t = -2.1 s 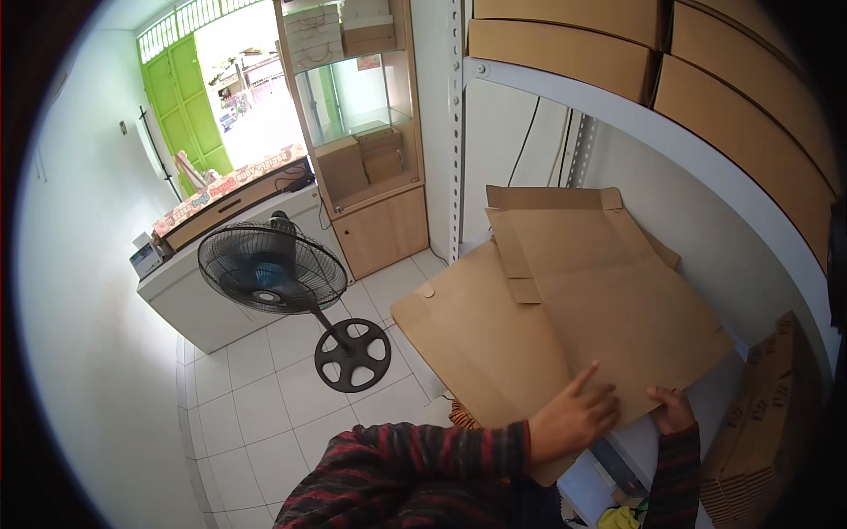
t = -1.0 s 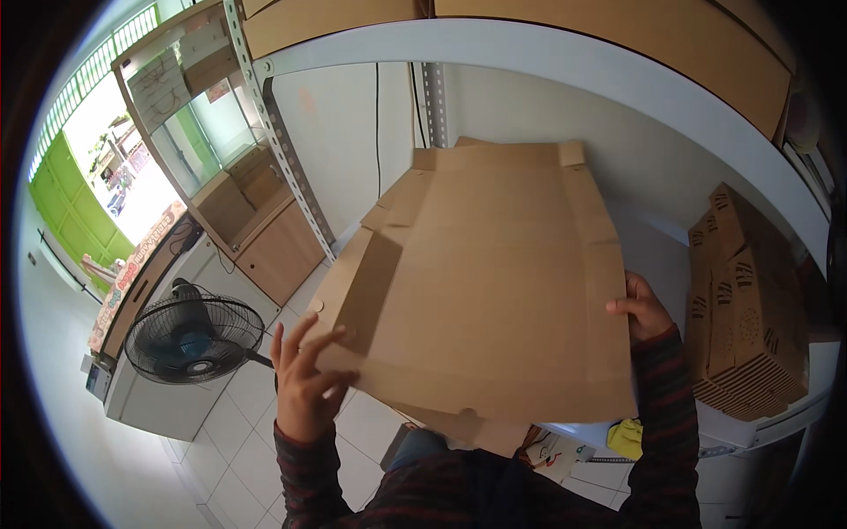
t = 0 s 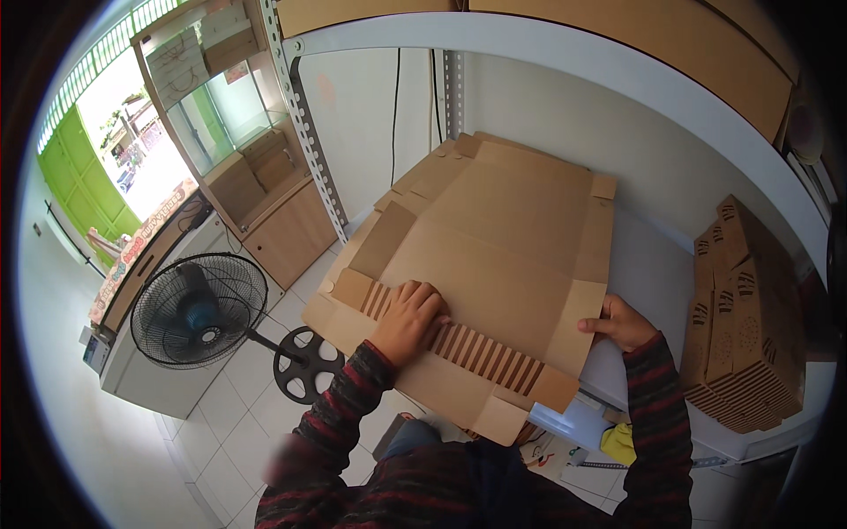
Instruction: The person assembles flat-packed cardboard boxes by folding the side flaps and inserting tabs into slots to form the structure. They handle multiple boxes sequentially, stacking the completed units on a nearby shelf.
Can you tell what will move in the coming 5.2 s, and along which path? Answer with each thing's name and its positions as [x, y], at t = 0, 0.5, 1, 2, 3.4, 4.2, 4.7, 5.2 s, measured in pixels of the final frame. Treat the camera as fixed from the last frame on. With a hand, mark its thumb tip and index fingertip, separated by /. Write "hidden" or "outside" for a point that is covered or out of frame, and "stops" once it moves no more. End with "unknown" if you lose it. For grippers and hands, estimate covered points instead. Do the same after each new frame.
brown cardboard pizza box blank: [490, 258] [481, 263] [480, 260] [491, 257] [508, 238] [469, 302] [475, 300] [534, 242]
left hand: [444, 319]/[440, 309] [445, 385]/[458, 375] [448, 393]/[449, 364] [348, 331]/[351, 284] [487, 277]/[487, 224] [345, 380]/[384, 342] [310, 424]/[355, 389] [415, 322]/[401, 268]
right hand: [578, 323]/[571, 308] [586, 331]/[572, 296] [574, 295]/[575, 279] [604, 295]/[598, 267] [590, 282]/[578, 273] [614, 335]/[577, 297] [605, 243]/[620, 219] [649, 254]/[660, 238]

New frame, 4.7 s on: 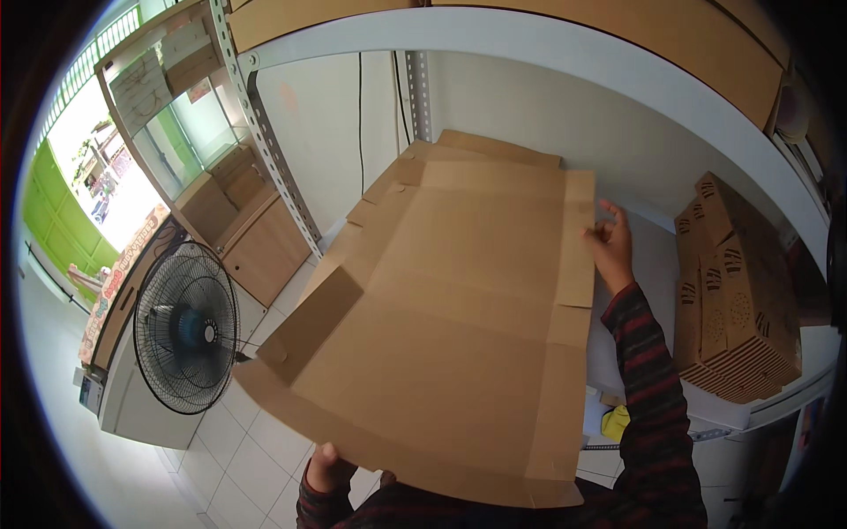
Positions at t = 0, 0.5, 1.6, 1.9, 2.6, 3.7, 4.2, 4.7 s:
brown cardboard pizza box blank: [457, 304] [510, 236] [482, 239] [488, 242] [500, 242] stops
left hand: [308, 450]/[348, 407] [398, 335]/[377, 281] [374, 359]/[375, 349] [406, 350]/[401, 343] [420, 357]/[435, 342] [429, 359]/[428, 358] [432, 372]/[425, 358] [440, 366]/[429, 363]
right hand: [583, 230]/[596, 204] [629, 236]/[639, 219] [454, 354]/[455, 353] [455, 364]/[460, 368] [459, 360]/[465, 362] [445, 356]/[459, 351] [453, 354]/[452, 343] [447, 363]/[446, 353]

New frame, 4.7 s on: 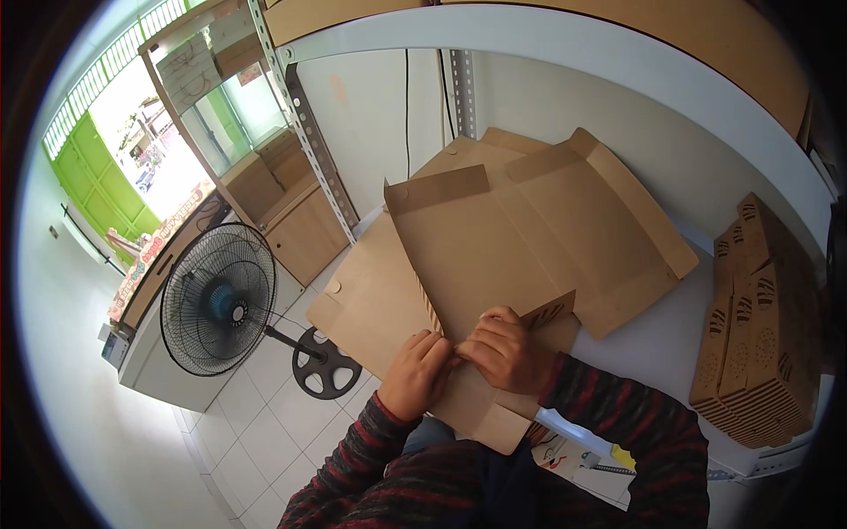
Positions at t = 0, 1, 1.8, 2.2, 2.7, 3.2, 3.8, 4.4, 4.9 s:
brown cardboard pizza box blank: [536, 242] [523, 244] [521, 261] [448, 242] [483, 253] [494, 262] [520, 265] [437, 257] [430, 256]
left hand: [457, 361]/[446, 356] [382, 250]/[376, 224] [369, 225]/[373, 217] [370, 346]/[388, 307] [422, 209]/[415, 194] [432, 196]/[416, 182] [431, 204]/[429, 196] [335, 256]/[333, 244] [491, 373]/[501, 364]
right hand: [463, 359]/[464, 348] [651, 307]/[680, 288] [673, 309]/[686, 261] [653, 251]/[657, 222] [395, 388]/[424, 363] [396, 388]/[390, 378] [433, 419]/[420, 403] [561, 379]/[550, 374] [575, 377]/[569, 375]

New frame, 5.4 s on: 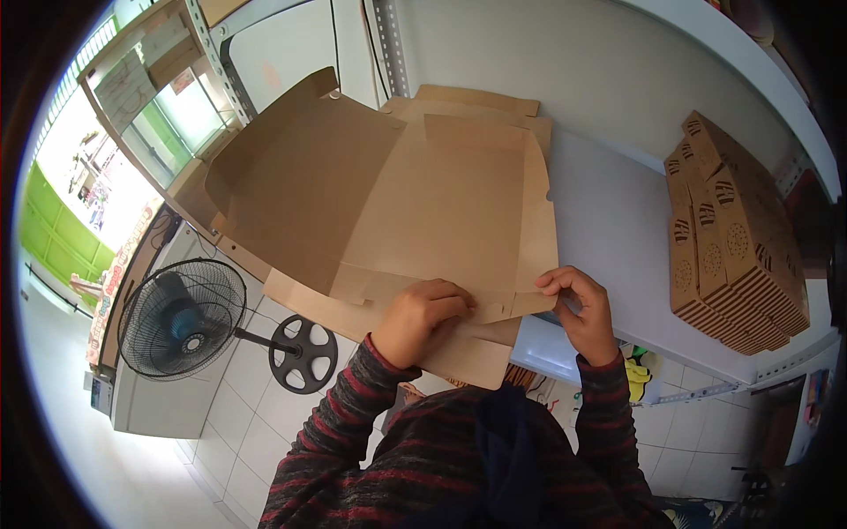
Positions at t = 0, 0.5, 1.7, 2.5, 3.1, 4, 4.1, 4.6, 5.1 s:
brown cardboard pizza box blank: [390, 205] [402, 209] [404, 205] [405, 202] [406, 200] [411, 206] [410, 209] [399, 211] [407, 210]
left hand: [448, 318]/[462, 314] [465, 323]/[473, 320] [499, 290]/[505, 286] [493, 303]/[512, 294] [503, 307]/[510, 299] [507, 302]/[508, 298] [509, 294]/[511, 289] [553, 305]/[531, 291] [550, 295]/[539, 293]
right hand: [549, 299]/[550, 292] [532, 285]/[540, 279] [521, 323]/[525, 318] [521, 322]/[528, 326] [528, 317]/[534, 322] [523, 305]/[534, 294] [538, 291]/[548, 264] [564, 244]/[542, 211] [566, 253]/[548, 220]

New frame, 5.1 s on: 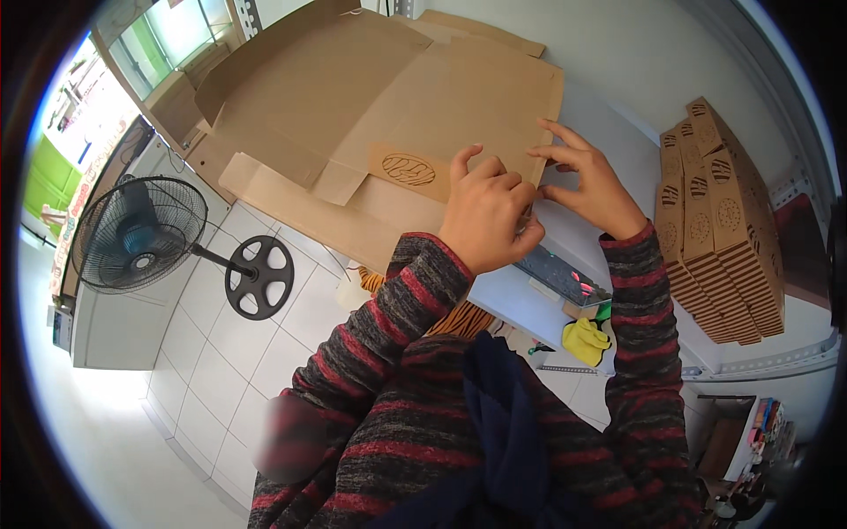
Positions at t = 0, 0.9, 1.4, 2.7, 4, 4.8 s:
brown cardboard pizza box blank: [390, 106] [387, 105] [384, 103] [414, 96] [376, 73] [385, 73]
left hand: [529, 218]/[517, 213] [481, 233]/[485, 214] [415, 196]/[417, 183] [287, 204]/[285, 163] [317, 186]/[315, 172] [310, 203]/[325, 186]
right hand: [550, 182]/[537, 143] [607, 288]/[596, 282] [578, 268]/[564, 268] [584, 181]/[580, 170] [335, 213]/[333, 206] [342, 203]/[336, 198]

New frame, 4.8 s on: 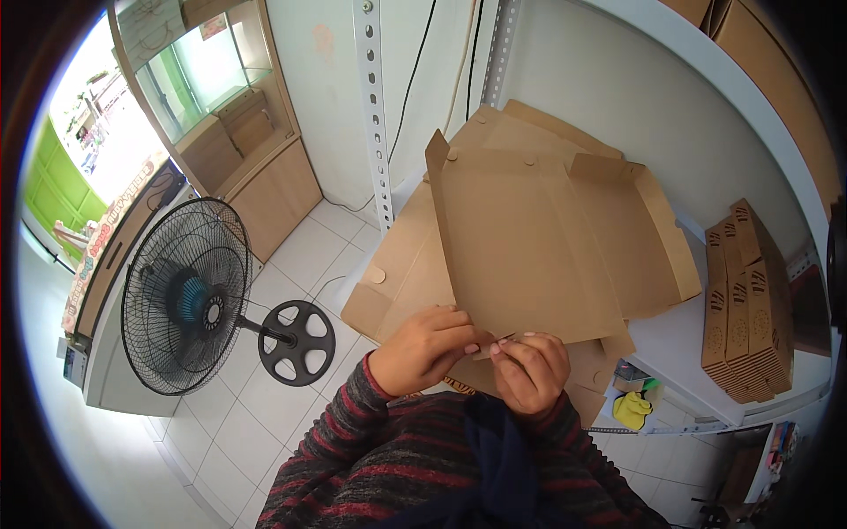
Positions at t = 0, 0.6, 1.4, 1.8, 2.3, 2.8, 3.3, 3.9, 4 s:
brown cardboard pizza box blank: [569, 245] [571, 243] [588, 246] [592, 248] [607, 264] [615, 272] [610, 272] [606, 268] [608, 265]
left hand: [463, 350]/[486, 339] [470, 344]/[473, 334] [507, 338]/[515, 315] [553, 335]/[569, 324] [570, 336]/[585, 330] [598, 328]/[590, 321] [589, 298]/[588, 292] [566, 301]/[573, 299] [570, 300]/[575, 301]
right hand: [498, 353]/[497, 351] [497, 343]/[499, 327] [633, 358]/[631, 339] [620, 336]/[621, 329] [626, 301]/[634, 293] [623, 322]/[621, 312] [607, 338]/[609, 325] [604, 326]/[609, 327] [605, 326]/[610, 328]

